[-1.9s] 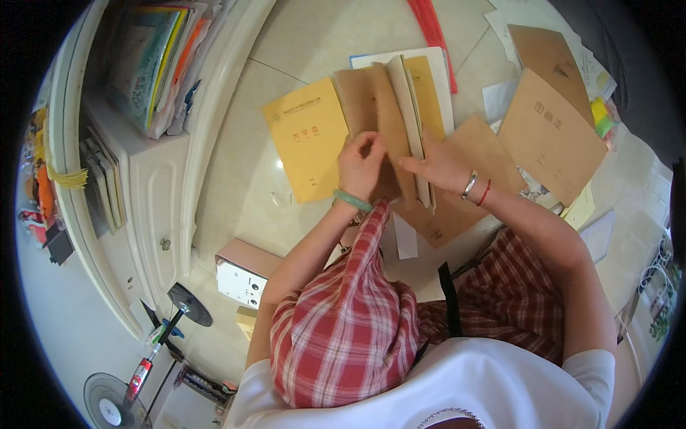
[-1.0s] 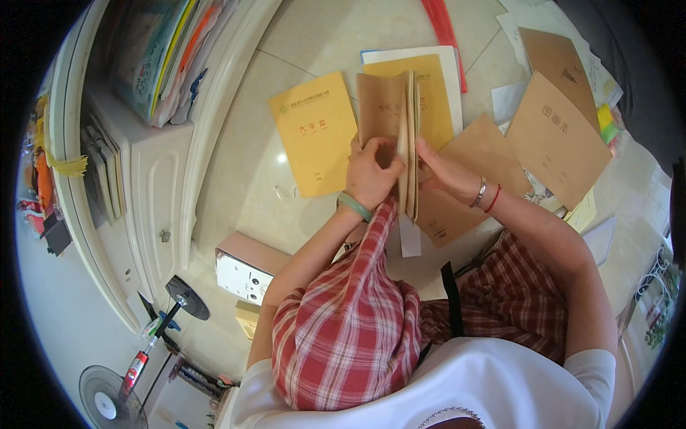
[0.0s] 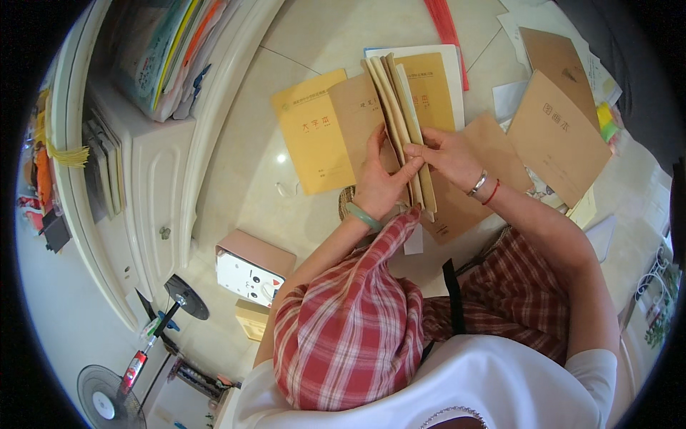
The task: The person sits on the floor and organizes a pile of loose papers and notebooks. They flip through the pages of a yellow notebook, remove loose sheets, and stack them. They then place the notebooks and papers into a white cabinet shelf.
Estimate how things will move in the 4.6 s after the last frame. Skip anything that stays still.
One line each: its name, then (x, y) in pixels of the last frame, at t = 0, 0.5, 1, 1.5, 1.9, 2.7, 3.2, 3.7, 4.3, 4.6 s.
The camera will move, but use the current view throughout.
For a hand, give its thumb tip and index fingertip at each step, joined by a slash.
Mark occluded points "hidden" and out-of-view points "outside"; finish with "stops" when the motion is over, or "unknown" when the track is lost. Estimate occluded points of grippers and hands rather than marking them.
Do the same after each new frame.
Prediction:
bunch of notebooks with a brown front cover: (394, 131) (381, 137) (383, 136) (383, 135) (387, 132) (378, 129) (375, 140) (375, 140) (374, 133) (382, 131)
left hand: (410, 158)/(384, 127) (342, 152)/(355, 149) (336, 153)/(349, 145) (337, 158)/(351, 152) (347, 153)/(358, 149) (406, 159)/(375, 127) (345, 164)/(347, 151) (332, 167)/(346, 158) (330, 173)/(343, 165) (346, 157)/(334, 142)
right hand: (409, 147)/(408, 143) (428, 134)/(422, 137) (438, 119)/(424, 131) (438, 121)/(425, 132) (431, 129)/(422, 133) (407, 141)/(413, 153) (436, 125)/(438, 136) (436, 120)/(433, 129) (433, 124)/(429, 128) (417, 143)/(416, 143)

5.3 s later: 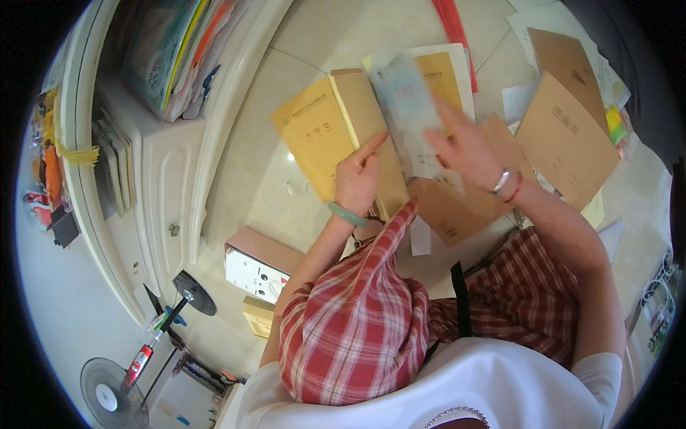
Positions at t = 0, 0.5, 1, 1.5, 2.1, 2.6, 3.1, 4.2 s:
bunch of notebooks with a brown front cover: (384, 131) (374, 124) (393, 124) (402, 127) (399, 130) (428, 137) (429, 83) (429, 120)
large yellow notebook: (316, 137) (316, 137) (316, 137) (316, 137) (316, 137) (316, 137) (316, 137) (302, 108)
left hand: (381, 154)/(385, 136) (401, 153)/(392, 141) (371, 148)/(375, 165) (400, 159)/(396, 135) (379, 134)/(371, 124) (403, 148)/(385, 119) (401, 110)/(389, 90) (301, 135)/(295, 129)
right hand: (431, 136)/(433, 99) (401, 174)/(403, 118) (449, 98)/(428, 98) (465, 88)/(433, 95) (438, 122)/(430, 115) (457, 132)/(448, 105) (451, 114)/(449, 90) (452, 127)/(451, 125)

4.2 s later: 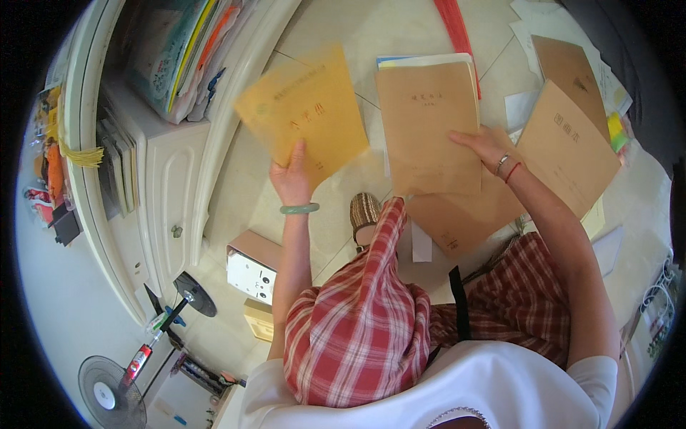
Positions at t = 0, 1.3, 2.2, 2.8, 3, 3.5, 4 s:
bunch of notebooks with a brown front cover: (429, 127) (441, 65) (449, 123) (446, 121) (452, 126) (508, 130) (506, 129)
large yellow notebook: (304, 116) (440, 99) (446, 123) (445, 126) (454, 132) (510, 135) (510, 135)
stack of yellow, white and blue notebooks: (418, 58) (418, 58) (418, 58) (418, 58) (418, 58) (425, 126) (423, 125)
small blue card with a white star: hidden (324, 112) (340, 120) (571, 197) (550, 189) stops
left hand: (303, 142)/(297, 135) (415, 124)/(408, 94) (333, 127)/(331, 125) (512, 204)/(523, 182) (397, 126)/(394, 114) (399, 134)/(383, 121) (406, 141)/(389, 133)
right hand: (452, 134)/(451, 131) (457, 126)/(454, 103) (463, 136)/(457, 128) (461, 139)/(453, 128) (468, 141)/(461, 131) (523, 144)/(517, 132) (521, 143)/(515, 133)

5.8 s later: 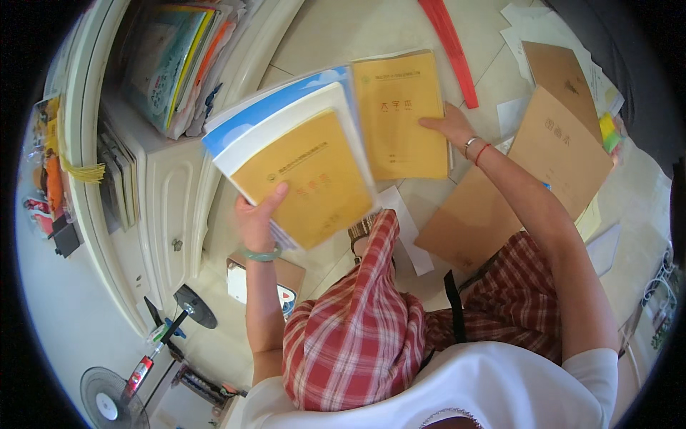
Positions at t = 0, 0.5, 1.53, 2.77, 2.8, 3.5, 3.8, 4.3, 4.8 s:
bunch of notebooks with a brown front cover: (402, 112) (399, 116) (431, 63) (380, 105) (379, 105) hidden hidden hidden hidden
stack of yellow, white and blue notebooks: (295, 166) (397, 128) (425, 110) (381, 116) (382, 121) (387, 142) (383, 133) (372, 122) (382, 120)
left hand: (282, 185)/(269, 171) (375, 111)/(369, 106) (400, 142)/(376, 110) (358, 112)/(355, 109) (355, 111)/(355, 111) (396, 204)/(352, 166) (395, 193)/(351, 162) (359, 132)/(343, 125) (360, 137)/(346, 126)
right hand: (423, 119)/(429, 111) (442, 118)/(443, 111) (444, 135)/(443, 104) (419, 115)/(422, 100) (418, 114)/(421, 102) (418, 126)/(427, 124) (414, 130)/(426, 115) (416, 133)/(425, 99) (420, 128)/(434, 114)

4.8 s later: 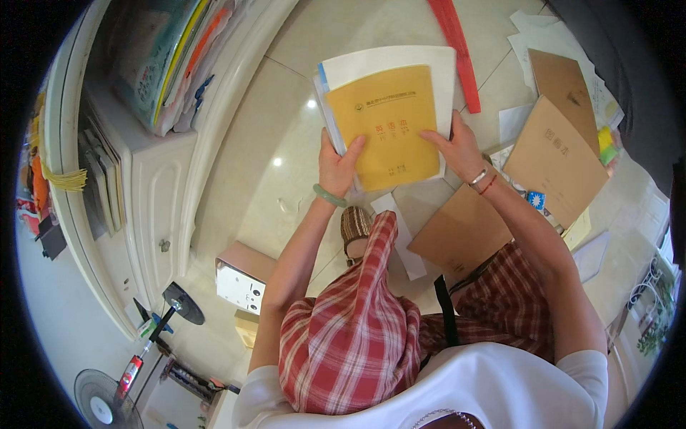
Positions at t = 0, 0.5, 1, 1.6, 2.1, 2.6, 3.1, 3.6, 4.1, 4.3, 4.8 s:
stack of yellow, white and blue notebooks: (386, 122) (376, 110) (350, 117) (359, 117) stops
red folding fan: (460, 50) (460, 50) (456, 47) (354, 115) (348, 153) (359, 144) (318, 195) (331, 125) (333, 96) (358, 89) outside
left hand: (360, 138)/(346, 124) (356, 133)/(350, 121) (327, 121)/(326, 126) (322, 89)/(333, 79) (264, 79)/(286, 91) (229, 109)/(272, 96) (217, 107)/(241, 118) (285, 115)/(334, 100) (252, 20)/(275, 37) (274, 12)/(288, 25) (380, 37)/(405, 42)
right hand: (423, 131)/(438, 118) (411, 125)/(426, 99) (462, 97)/(474, 75) (418, 165)/(413, 158) (407, 199)/(403, 198) (425, 206)/(410, 209) (403, 228)/(388, 232) (401, 181)/(391, 187) (413, 169)/(387, 175) (424, 161)/(400, 169) (452, 85)/(440, 101)

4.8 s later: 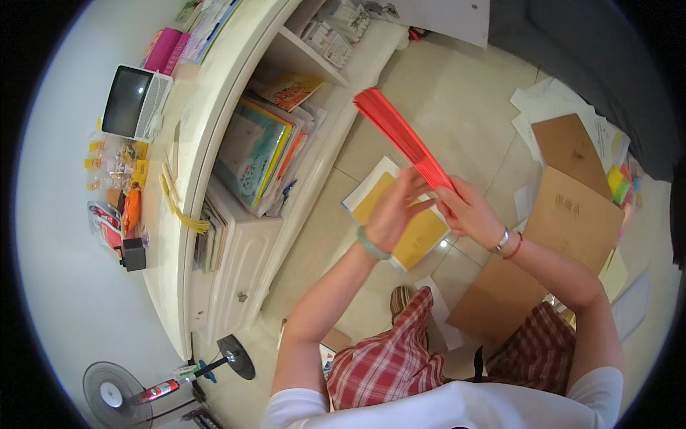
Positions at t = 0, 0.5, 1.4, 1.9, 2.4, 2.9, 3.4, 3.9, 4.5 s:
red folding fan: (405, 139) (369, 47) (339, 16) (375, 49) (463, 95) (442, 115) (442, 112) (425, 71) hidden
left hand: (397, 164)/(418, 160) (376, 43)/(392, 47) (342, 12)/(359, 14) (379, 64)/(390, 76) (365, 44)/(360, 44) (250, 20)/(252, 22) (281, 26)/(284, 27) (422, 207)/(420, 182) (430, 211)/(426, 186)
right hand: (443, 188)/(440, 200) (474, 177)/(472, 180) (475, 201)/(474, 198) (473, 200)/(473, 196) (477, 148)/(481, 153) (472, 153)/(480, 154) (472, 150)/(480, 153) (466, 114)/(462, 129) (320, 27)/(327, 23)

